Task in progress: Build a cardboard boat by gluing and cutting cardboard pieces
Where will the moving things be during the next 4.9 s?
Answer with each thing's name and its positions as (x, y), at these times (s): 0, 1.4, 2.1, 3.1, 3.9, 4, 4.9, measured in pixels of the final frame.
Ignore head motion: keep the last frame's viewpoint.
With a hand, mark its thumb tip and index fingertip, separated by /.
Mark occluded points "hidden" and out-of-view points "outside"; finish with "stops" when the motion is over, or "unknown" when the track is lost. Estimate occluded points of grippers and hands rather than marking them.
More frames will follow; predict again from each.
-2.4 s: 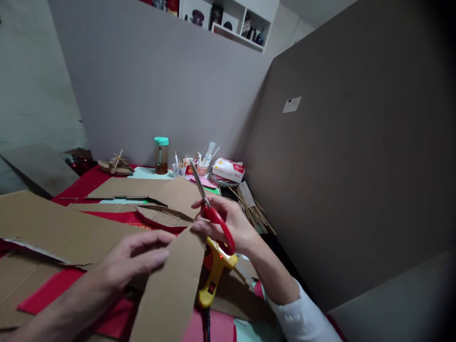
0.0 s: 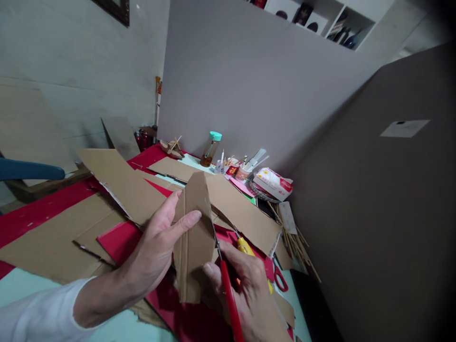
red-handled scissors: (223, 266) (235, 273) (227, 277) (227, 275) (232, 277) (234, 274) (238, 291)
leaf-shaped cardboard piece: (194, 237) (206, 259) (202, 275) (202, 276) (210, 298) (210, 296) (167, 202)
left hand: (206, 204)/(201, 188) (220, 228)/(215, 202) (210, 224)/(216, 215) (217, 230)/(221, 217) (223, 250)/(236, 241) (224, 249)/(234, 241) (158, 168)/(153, 164)
right hand: (203, 265)/(200, 266) (207, 258)/(220, 274) (194, 275)/(210, 229) (200, 268)/(206, 258) (205, 271)/(206, 261) (209, 264)/(216, 276) (210, 331)/(210, 244)

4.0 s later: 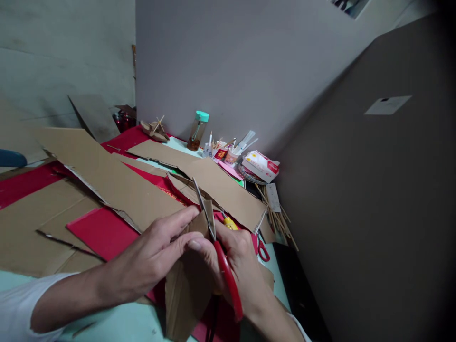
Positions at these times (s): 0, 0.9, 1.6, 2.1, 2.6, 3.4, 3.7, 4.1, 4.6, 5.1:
red-handled scissors: (218, 251) (219, 265) (237, 231) (234, 225) (219, 232) (216, 245) (215, 244) (215, 246) (215, 244) (218, 248)
leaf-shaped cardboard piece: (191, 273) (144, 184) (167, 182) (140, 158) (146, 161) (158, 170) (163, 174) (163, 176) (166, 181) (172, 189)
left hand: (206, 228)/(218, 220) (129, 144)/(123, 141) (176, 180)/(170, 178) (149, 157)/(145, 150) (159, 162)/(151, 156) unknown
right hand: (192, 244)/(199, 254) (187, 305)/(193, 224) (213, 229)/(212, 202) (197, 234)/(197, 204) (199, 241)/(209, 225) (194, 242)/(195, 222) (196, 239)/(190, 229) (201, 237)/(204, 258) (191, 242)/(196, 249) (191, 245)/(197, 253)

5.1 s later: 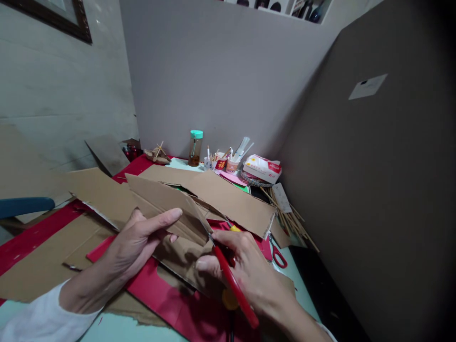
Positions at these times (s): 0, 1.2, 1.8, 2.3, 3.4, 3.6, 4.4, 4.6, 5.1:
red-handled scissors: (222, 258) (222, 260) (223, 259) (223, 259) (237, 234) (249, 229) (239, 231) (224, 246) (212, 254)
leaf-shaped cardboard piece: (171, 207) (178, 223) (182, 228) (184, 230) (177, 209) (184, 223) (171, 221) (168, 214) (179, 226)
left hand: (185, 214)/(171, 218) (196, 226)/(185, 235) (202, 232)/(197, 230) (201, 234)/(190, 245) (186, 215)/(186, 215) (197, 231)/(204, 226) (187, 213)/(186, 201) (181, 206)/(177, 193) (189, 218)/(190, 202)
right hand: (194, 259)/(203, 266) (191, 261)/(201, 224) (193, 260)/(204, 230) (195, 253)/(203, 256) (207, 239)/(213, 219) (221, 226)/(224, 215) (212, 233)/(224, 220) (200, 254)/(206, 232) (187, 271)/(189, 224)

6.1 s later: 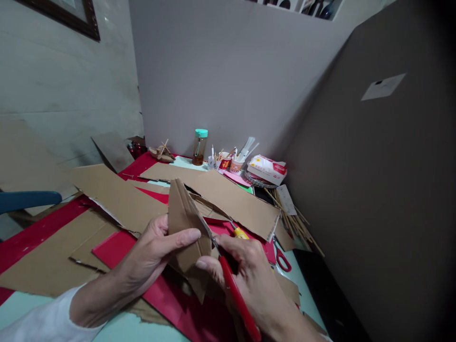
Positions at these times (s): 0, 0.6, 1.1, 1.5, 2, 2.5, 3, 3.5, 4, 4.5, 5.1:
red-handled scissors: (224, 263) (219, 267) (221, 267) (220, 270) (220, 271) (223, 272) (223, 271) (224, 268) (201, 309) (180, 335) (231, 254)
leaf-shaped cardboard piece: (190, 239) (189, 250) (193, 259) (191, 263) (195, 269) (200, 280) (200, 286) (202, 295) (161, 218) (151, 202) (166, 209)
left hand: (203, 233)/(205, 233) (195, 221)/(200, 215) (199, 228)/(208, 223) (200, 231)/(209, 228) (204, 239)/(209, 247) (211, 249)/(208, 263) (213, 258)/(198, 271) (221, 274)/(211, 286) (162, 191)/(159, 188) (147, 182)/(145, 177) (160, 183)/(163, 183)
right hand: (196, 261)/(212, 272) (187, 271)/(200, 263) (186, 276)/(207, 230) (194, 266)/(199, 242) (193, 265)/(194, 248) (192, 271)/(199, 265) (195, 269)/(204, 267) (196, 259)/(205, 270) outside/(181, 279) outside/(172, 304) (201, 255)/(208, 245)

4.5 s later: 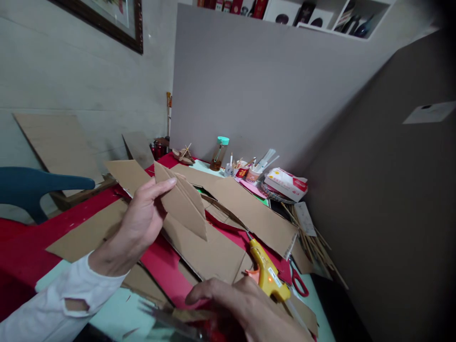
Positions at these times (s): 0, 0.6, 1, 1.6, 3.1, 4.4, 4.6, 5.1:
red-handled scissors: (199, 331) (252, 263) (242, 270) (244, 274) (244, 275) (243, 272) (254, 255) (294, 238)
leaf-shaped cardboard piece: (182, 199) (194, 208) (202, 211) (204, 218) (211, 232) (216, 252) (208, 219) (230, 221)
left hand: (181, 181)/(180, 177) (191, 184)/(193, 184) (202, 190)/(201, 190) (215, 216)/(216, 202) (227, 237)/(233, 224) (233, 254)/(233, 251) (217, 212)/(220, 211) (208, 208)/(215, 209)
right hand: outside/(193, 300) (225, 257)/(229, 250) (209, 275)/(221, 254) (215, 268)/(232, 269) (216, 266)/(236, 282) (217, 260)/(237, 275) (224, 253)/(228, 250) (267, 222)/(272, 216)

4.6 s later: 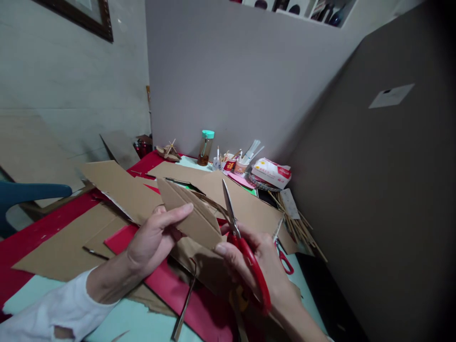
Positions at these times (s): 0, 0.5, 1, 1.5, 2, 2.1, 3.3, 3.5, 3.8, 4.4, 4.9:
red-handled scissors: (240, 243) (275, 223) (268, 223) (237, 248) (221, 257) (223, 257) (225, 257) (228, 258) (227, 255) (228, 257) (231, 257)
leaf-shaped cardboard piece: (192, 214) (214, 214) (213, 268) (188, 213) (190, 212) (191, 212) (196, 220) (197, 222) (200, 228) (203, 236) (208, 245)
left hand: (200, 207)/(204, 205) (191, 203)/(198, 203) (224, 263)/(227, 263) (197, 205)/(201, 199) (201, 207)/(204, 198) (202, 207)/(205, 199) (208, 218)/(215, 208) (209, 219)/(211, 219) (212, 227)/(205, 239) (214, 237)/(210, 253) (220, 242)/(218, 259)
right hand: (210, 246)/(215, 242) (250, 211)/(255, 205) (242, 218)/(247, 207) (206, 257)/(211, 235) (200, 267)/(199, 223) (201, 265)/(199, 223) (200, 261)/(205, 254) (207, 255)/(214, 269) (201, 259)/(206, 250) (203, 257)/(201, 253) (206, 251)/(218, 262)

